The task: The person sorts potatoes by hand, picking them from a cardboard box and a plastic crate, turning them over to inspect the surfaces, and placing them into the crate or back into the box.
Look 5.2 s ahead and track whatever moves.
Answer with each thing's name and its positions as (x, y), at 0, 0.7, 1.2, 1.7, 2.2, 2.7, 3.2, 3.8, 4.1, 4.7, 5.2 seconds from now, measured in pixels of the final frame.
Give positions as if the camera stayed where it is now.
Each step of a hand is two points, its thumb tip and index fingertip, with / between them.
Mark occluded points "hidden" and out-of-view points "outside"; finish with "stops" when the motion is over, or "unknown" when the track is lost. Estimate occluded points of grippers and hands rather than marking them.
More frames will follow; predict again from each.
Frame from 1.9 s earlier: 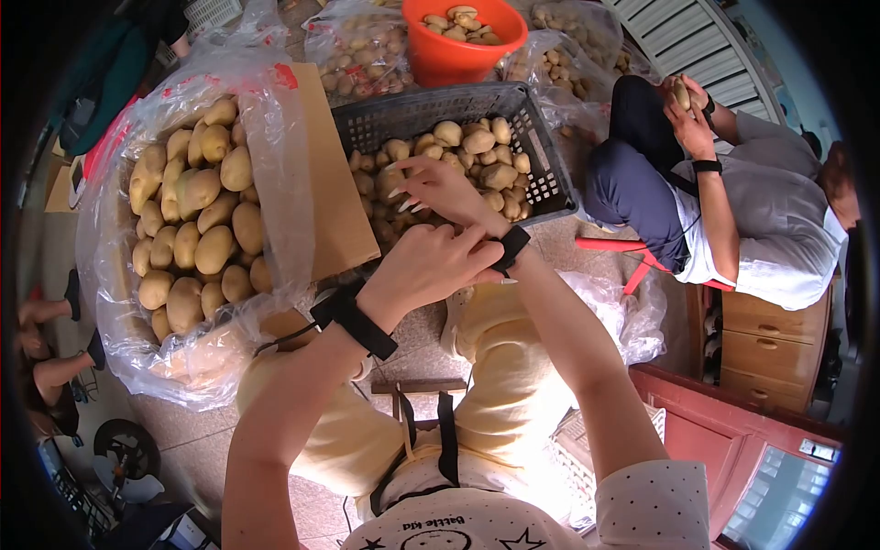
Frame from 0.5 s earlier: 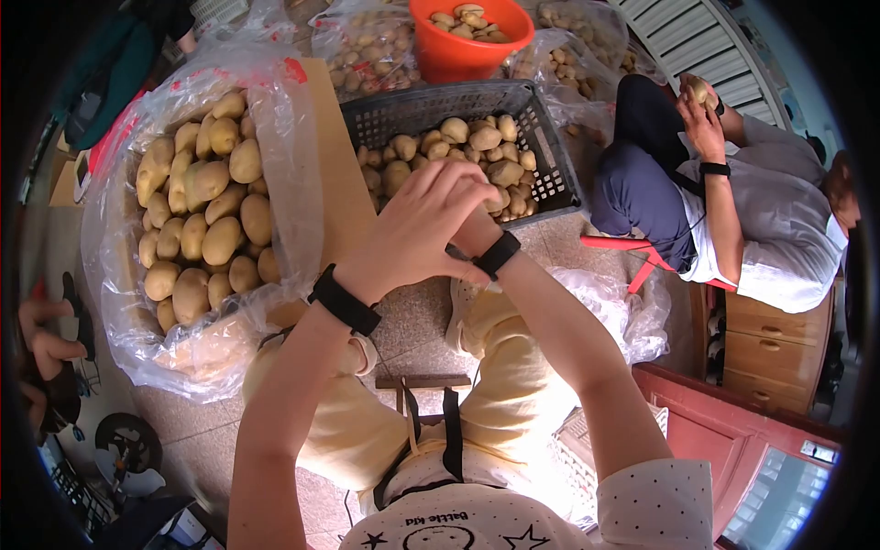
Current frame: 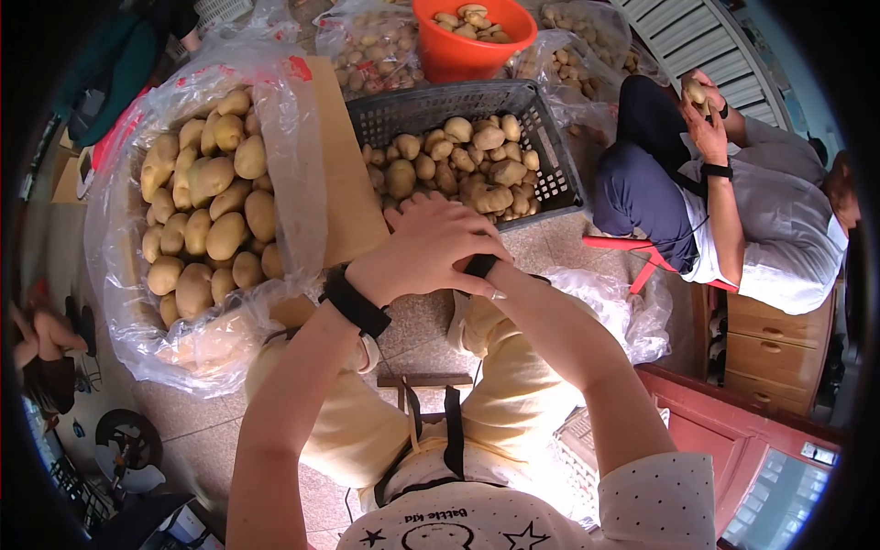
left hand: (488, 297)/(503, 263) (486, 294)/(506, 253) (478, 289)/(504, 262) (471, 268)/(503, 247) (477, 275)/(505, 249) (456, 177)/(441, 145) (418, 128)/(412, 115) (355, 93)/(361, 104) (361, 88)/(355, 115) (367, 93)/(358, 120) (377, 103)/(404, 77)
right hand: (404, 244)/(385, 216) (402, 230)/(385, 194) (406, 223)/(385, 192) (425, 208)/(423, 178) (405, 205)/(395, 181) (470, 157)/(471, 142) (510, 159)/(513, 154) (502, 166)/(508, 171) (513, 172)/(521, 175) (536, 187)/(541, 186) (532, 184)/(536, 180)

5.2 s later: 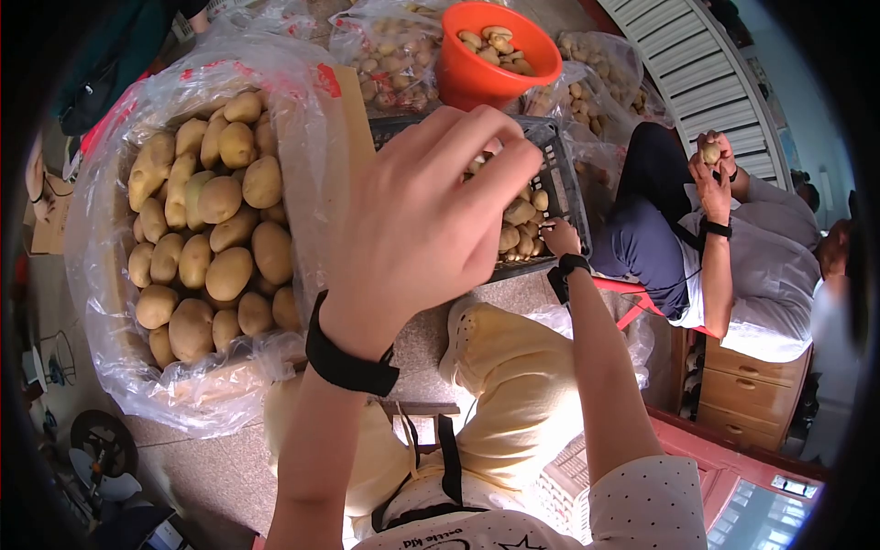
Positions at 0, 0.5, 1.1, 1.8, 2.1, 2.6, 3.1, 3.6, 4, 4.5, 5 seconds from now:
smooth oval yellow potato: (540, 199) (540, 199) (536, 199) (521, 179) (517, 190) (500, 231) (507, 244) (479, 257) (500, 255) (500, 243) (381, 173)
left hand: (470, 183)/(514, 165) (562, 223)/(584, 201) (479, 177)/(469, 126) (435, 387)/(416, 297) (469, 270)/(517, 231) (477, 257)/(483, 196) (504, 280)/(511, 207) (469, 286)/(483, 222) (505, 292)/(506, 209) (517, 295)/(498, 205) (427, 203)/(369, 127)
right hand: (543, 228)/(546, 223) (546, 203)/(542, 184) (539, 198)/(536, 194) (511, 191)/(523, 173) (514, 202)/(505, 196) (526, 209)/(474, 210) (530, 216)/(464, 220) (504, 240)/(459, 244) (527, 229)/(464, 230) (535, 228)/(463, 221) (493, 219)/(435, 239)

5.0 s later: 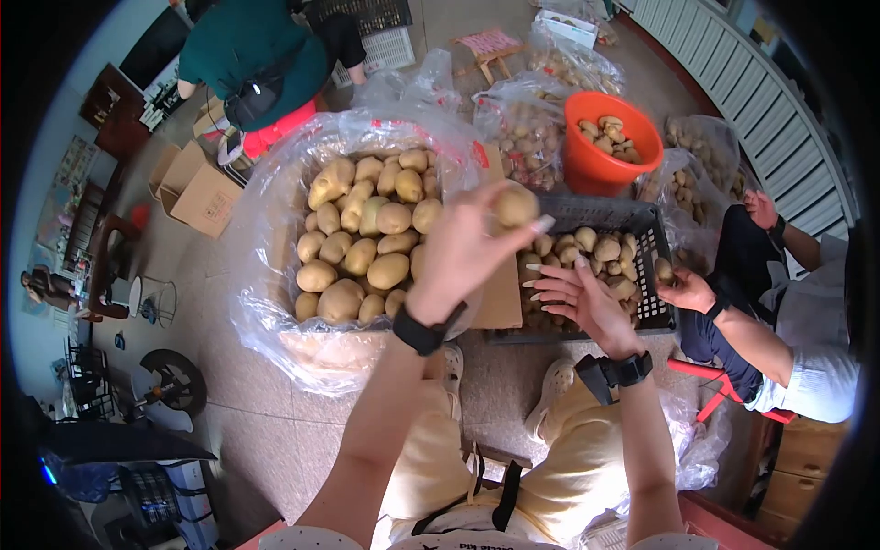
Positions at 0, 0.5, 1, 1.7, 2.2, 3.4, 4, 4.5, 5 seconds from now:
smooth oval yellow potato: (513, 206) (423, 150) (423, 156) (424, 163) stops
left hand: (535, 230)/(508, 185) (433, 168)/(418, 140) (433, 166)/(424, 159) (525, 295)/(527, 273) (350, 216)/(343, 236) outside outside outside outside
right hand: (580, 258)/(542, 271) (592, 250)/(552, 260) (593, 243)/(557, 252) (549, 315)/(561, 333) (544, 319)/(556, 317) (556, 328)/(560, 325) (567, 312)/(570, 307) (566, 314)/(569, 313) (561, 313)/(563, 313)

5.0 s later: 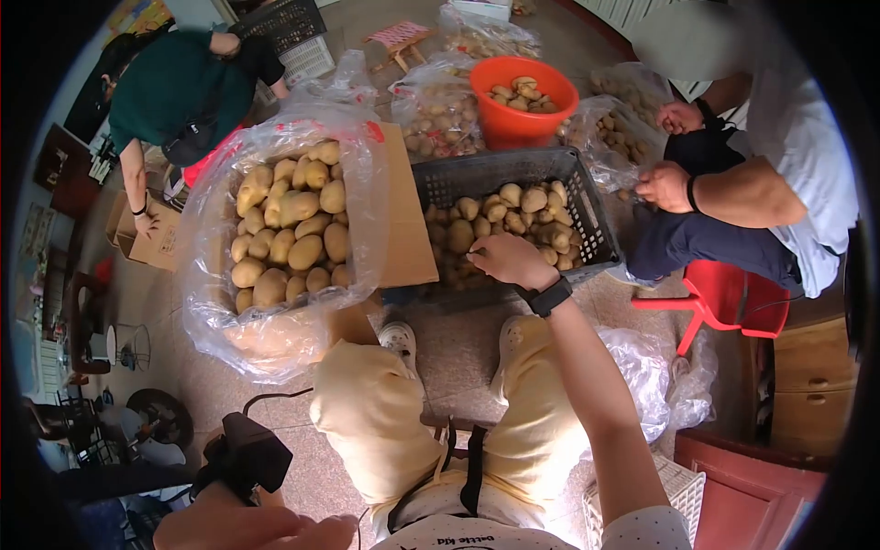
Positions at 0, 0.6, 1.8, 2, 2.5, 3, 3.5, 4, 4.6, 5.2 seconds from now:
left hand: outside/(379, 535) (328, 371)/(321, 349) (412, 240)/(411, 242) (411, 239)/(398, 242) (397, 242)/(383, 256) (404, 232)/(388, 244) (413, 246)/(386, 246) (425, 276)/(388, 259) (435, 264)/(404, 249) (429, 264)/(412, 278)
right hand: (472, 258)/(478, 259) (467, 259)/(469, 255) (447, 230)/(454, 229) (428, 218)/(434, 215) (411, 203)/(435, 212) (411, 194)/(429, 223) (409, 188)/(424, 217) (416, 187)/(425, 206) (418, 177)/(431, 199) (433, 195)/(437, 212)

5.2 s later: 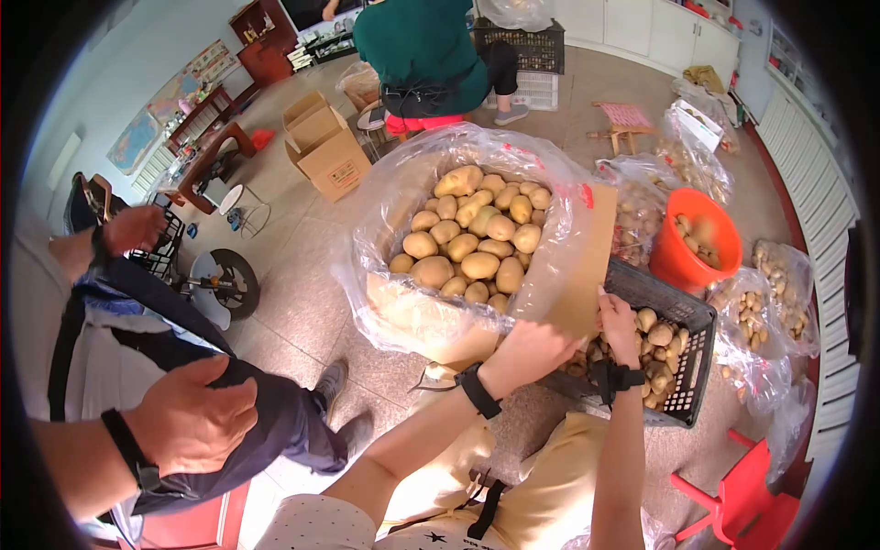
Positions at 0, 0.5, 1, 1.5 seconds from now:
left hand: (582, 345)/(561, 346) (499, 390)/(476, 400) (493, 410)/(467, 424) (494, 429)/(472, 441)
right hand: (605, 291)/(598, 304) (629, 316)/(621, 321) (681, 325)/(662, 332) (689, 337)/(668, 346)

